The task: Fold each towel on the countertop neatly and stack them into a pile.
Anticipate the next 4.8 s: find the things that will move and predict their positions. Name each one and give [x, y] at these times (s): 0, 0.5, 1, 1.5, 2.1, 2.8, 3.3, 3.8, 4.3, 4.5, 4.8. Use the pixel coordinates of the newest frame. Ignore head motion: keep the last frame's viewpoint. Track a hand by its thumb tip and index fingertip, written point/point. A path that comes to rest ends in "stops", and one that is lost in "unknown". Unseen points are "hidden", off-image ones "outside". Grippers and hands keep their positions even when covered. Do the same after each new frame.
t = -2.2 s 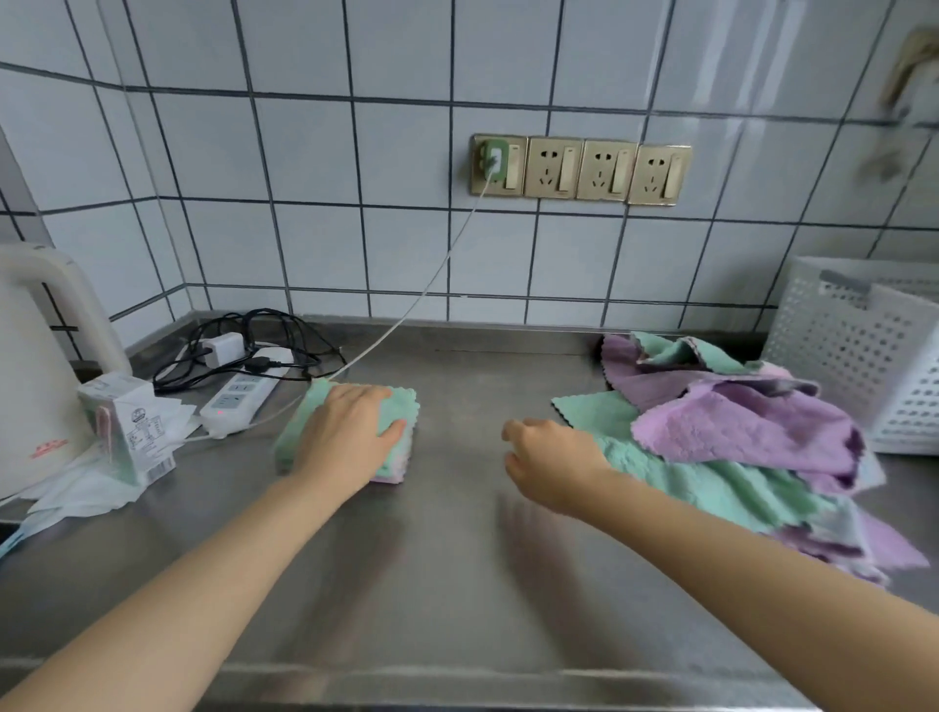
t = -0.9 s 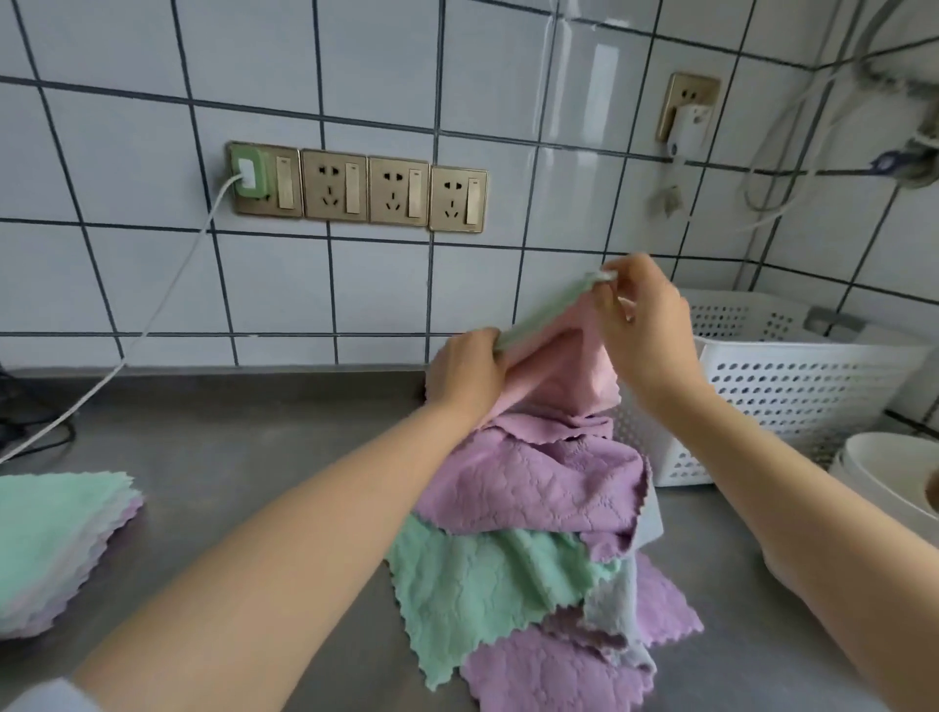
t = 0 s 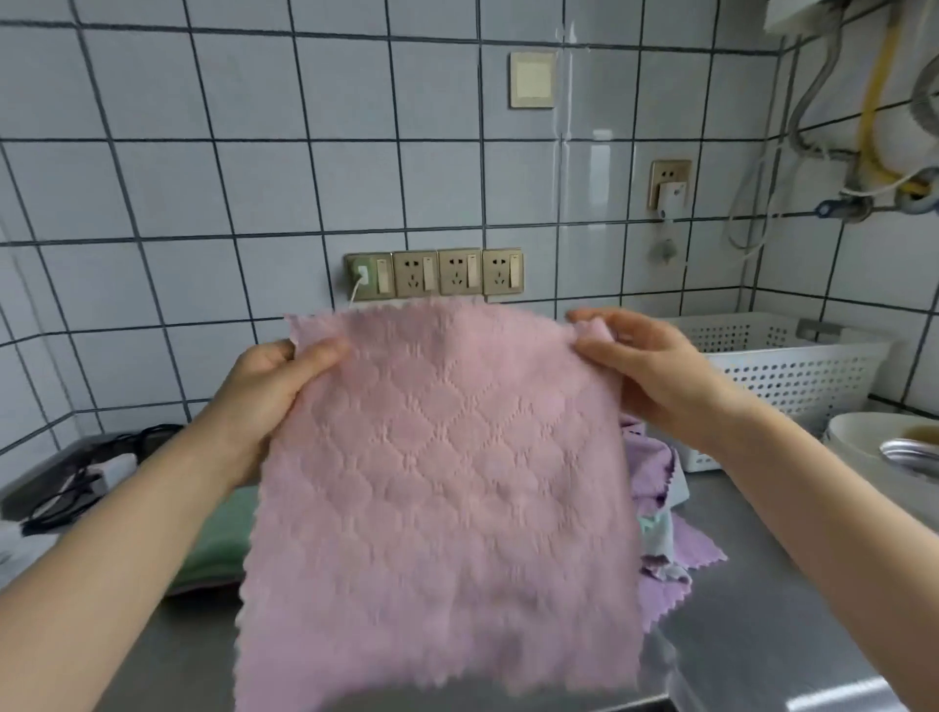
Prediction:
pink and green towel: [445, 492] [418, 615] [420, 629] [409, 640] [389, 710] [398, 654] [395, 657] [395, 659] [392, 660] [398, 652] [387, 664]
left hand: [350, 349]/[356, 366] [304, 530]/[291, 539] [399, 673]/[410, 602] outside/[350, 691] outside [265, 629]/[234, 655] [236, 628]/[235, 611] outside/[345, 696] outside/[430, 688] outside/[452, 653] outside
right hand: [574, 342]/[566, 321] [518, 499]/[535, 505] [483, 618]/[475, 619] outside/[477, 666] outside [509, 576]/[526, 602] [541, 529]/[546, 552] outside/[478, 692] [539, 690]/[537, 689] outside outside

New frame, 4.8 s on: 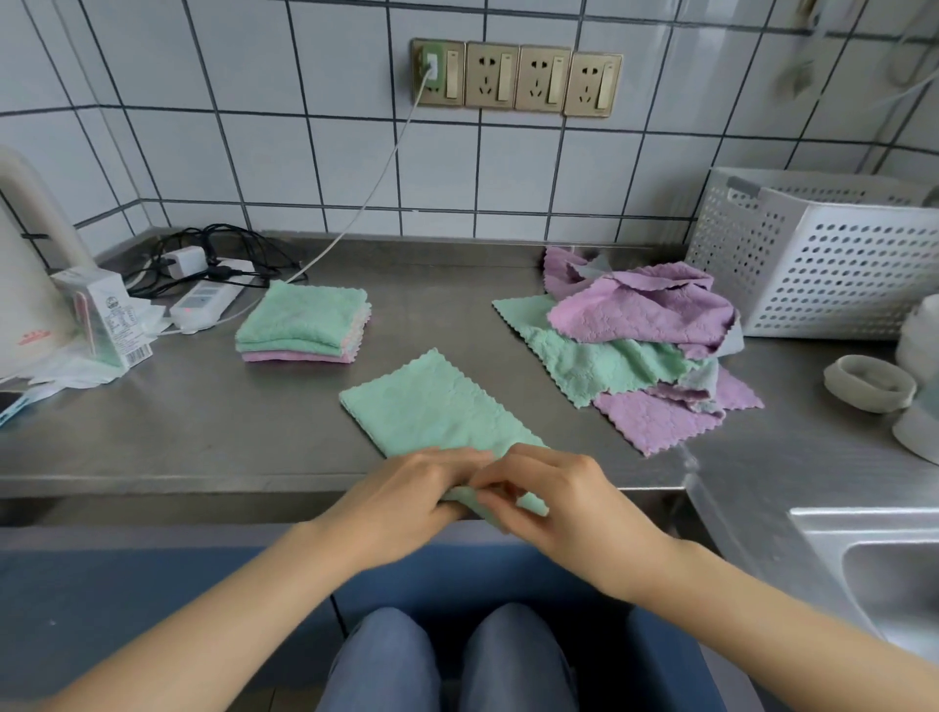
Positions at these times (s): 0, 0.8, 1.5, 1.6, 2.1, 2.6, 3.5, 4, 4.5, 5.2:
pink and green towel: [445, 426] [433, 452] [420, 416] [420, 417] [415, 416] [421, 417] [314, 287] [312, 316] [314, 312] [287, 313]
left hand: [471, 497]/[505, 484] [381, 480]/[418, 469] [370, 399]/[365, 411] [368, 399]/[359, 414] [394, 413]/[403, 385] [377, 419]/[365, 364] [259, 282]/[261, 252] [255, 305]/[261, 280] [261, 298]/[275, 279] [558, 317]/[560, 298]
right hand: [483, 494]/[479, 491] [486, 472]/[467, 465] [452, 368]/[458, 390] [453, 369]/[468, 389] [430, 393]/[422, 364] [465, 407]/[466, 376] [350, 276]/[350, 244] [342, 302]/[342, 280] [399, 326]/[403, 309] [664, 321]/[662, 303]

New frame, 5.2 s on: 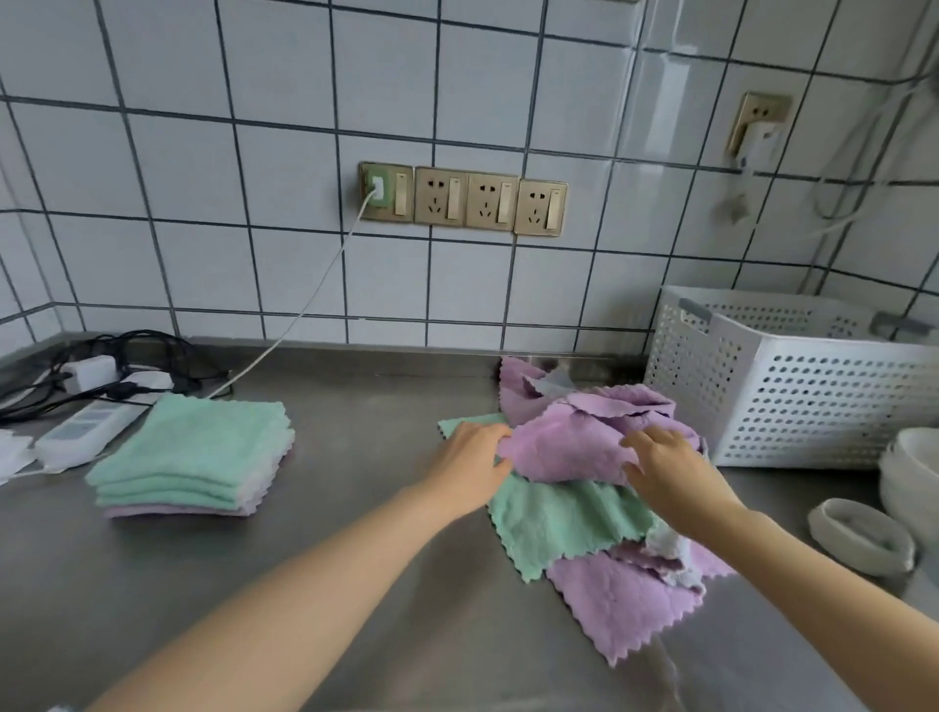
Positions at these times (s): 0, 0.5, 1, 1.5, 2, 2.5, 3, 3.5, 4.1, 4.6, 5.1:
purple and grey towel: [565, 393] [567, 395] [580, 327] [553, 355] [357, 499] [400, 470] [388, 599] [385, 567] [384, 566] [382, 589] [386, 574]
left hand: [507, 455]/[509, 430] [536, 415]/[534, 407] [503, 340]/[521, 340] [590, 334]/[555, 288] [277, 336]/[279, 366] [139, 336]/[175, 351] [282, 457]/[254, 460] outside/[359, 609] [172, 699]/[210, 666] [212, 567]/[203, 552] [238, 541]/[212, 553]
right hand: [626, 462]/[623, 437] [610, 409]/[608, 402] [621, 279]/[612, 273] [516, 238]/[520, 248] [484, 373]/[512, 370] [529, 352]/[519, 385] [497, 454]/[506, 477] [443, 672]/[438, 641] [535, 705]/[519, 692] [512, 557]/[513, 579] [498, 532]/[511, 558]

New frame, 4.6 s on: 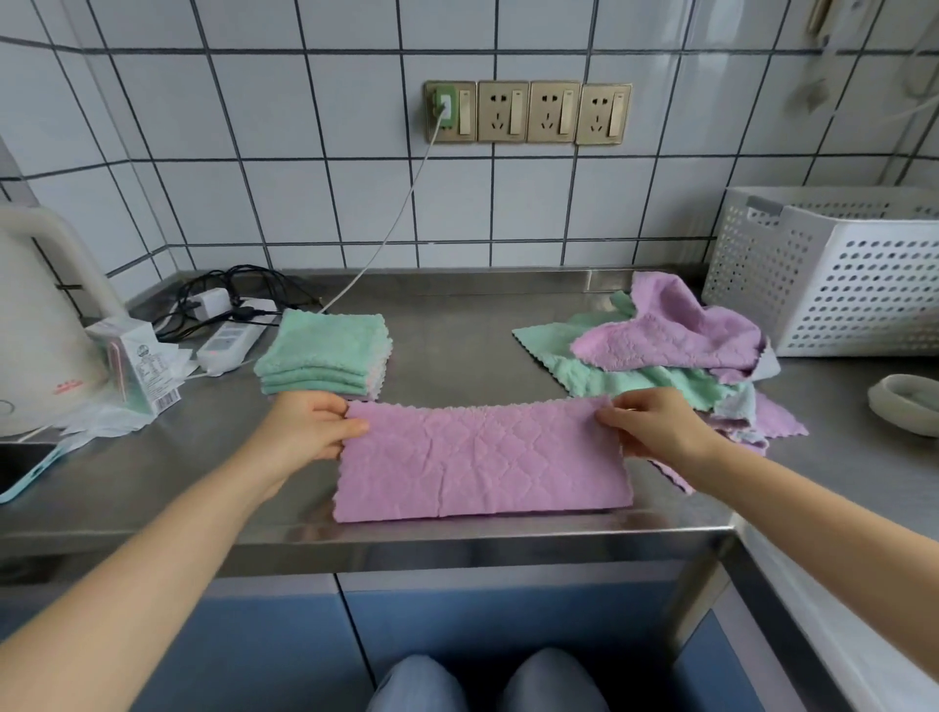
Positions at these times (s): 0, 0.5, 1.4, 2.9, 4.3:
purple and grey towel: [481, 460] [477, 452] [472, 449] [452, 461] [439, 456]
left hand: [366, 428]/[357, 418] [371, 418]/[354, 426] [462, 536]/[457, 468] [405, 474]/[380, 497] [403, 465]/[385, 424]
right hand: [600, 416]/[603, 431] [581, 408]/[592, 428] [585, 487]/[571, 473] [502, 438]/[532, 470] [486, 453]/[480, 410]

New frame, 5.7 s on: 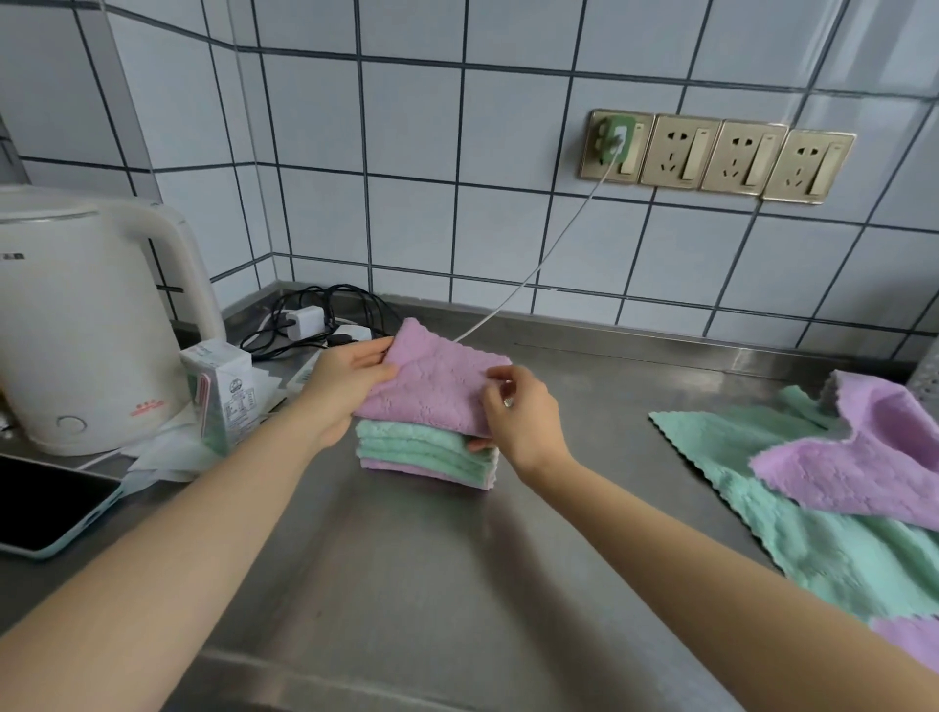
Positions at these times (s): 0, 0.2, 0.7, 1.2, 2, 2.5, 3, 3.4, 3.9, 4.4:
purple and grey towel: [433, 382] [436, 387] [441, 389] [460, 398] stops
purple and grey towel: [863, 458] [863, 458] [863, 458] [863, 458] [870, 459] [880, 477] [775, 489] [597, 523] [647, 378] [610, 546]
left hand: [396, 371]/[390, 341] [396, 379]/[392, 345] [380, 378]/[394, 360] [622, 433]/[643, 424] [837, 476]/[828, 446] [895, 442]/[897, 465] outside [716, 351]/[725, 354] [536, 369]/[583, 351] [477, 642]/[522, 615]
right hand: [495, 388]/[487, 377] [500, 396]/[486, 386] [519, 413]/[523, 405] [839, 508]/[816, 476] [891, 460]/[839, 408] outside outside outside outside outside/[861, 710]

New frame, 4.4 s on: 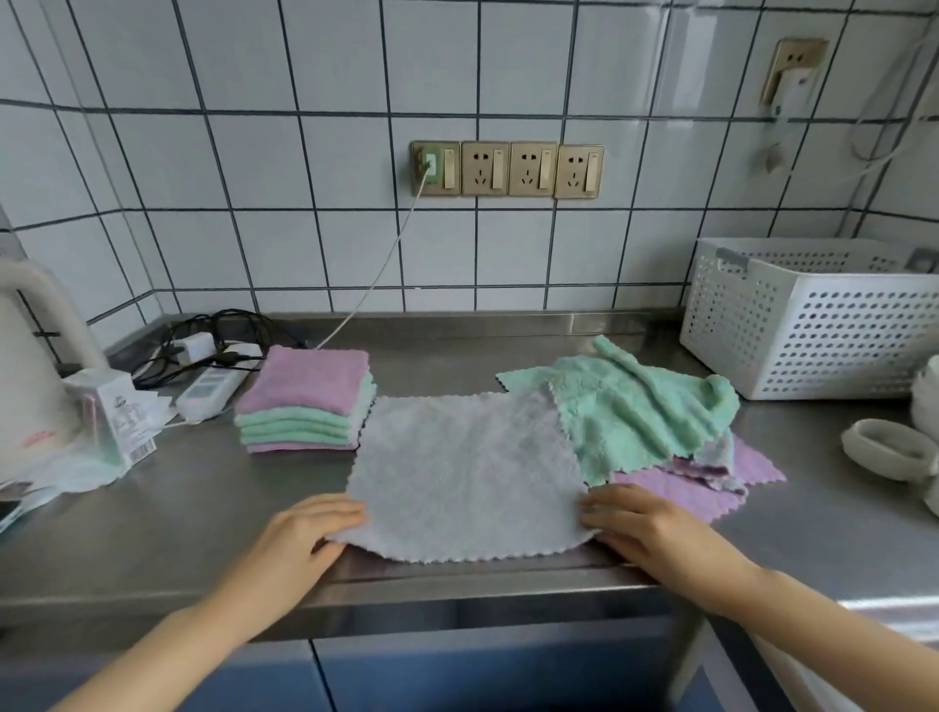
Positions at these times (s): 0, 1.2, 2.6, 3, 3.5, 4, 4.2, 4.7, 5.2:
purple and grey towel: [465, 477] [476, 506] [473, 505] [495, 527] [481, 552] [458, 492] stops
left hand: [336, 547]/[367, 521] [363, 461]/[354, 475] [516, 602]/[509, 522] [471, 587]/[507, 544] [422, 615]/[463, 566] [411, 505]/[402, 514] [403, 493]/[391, 508] [432, 500]/[424, 471] [423, 486]/[401, 428]
right hand: [598, 540]/[582, 523] [580, 454]/[587, 471] [582, 568]/[565, 564] [589, 537]/[555, 520] [548, 599]/[501, 565] [496, 460]/[524, 480] [496, 456]/[511, 481] [493, 463]/[483, 444] [493, 481]/[491, 443]

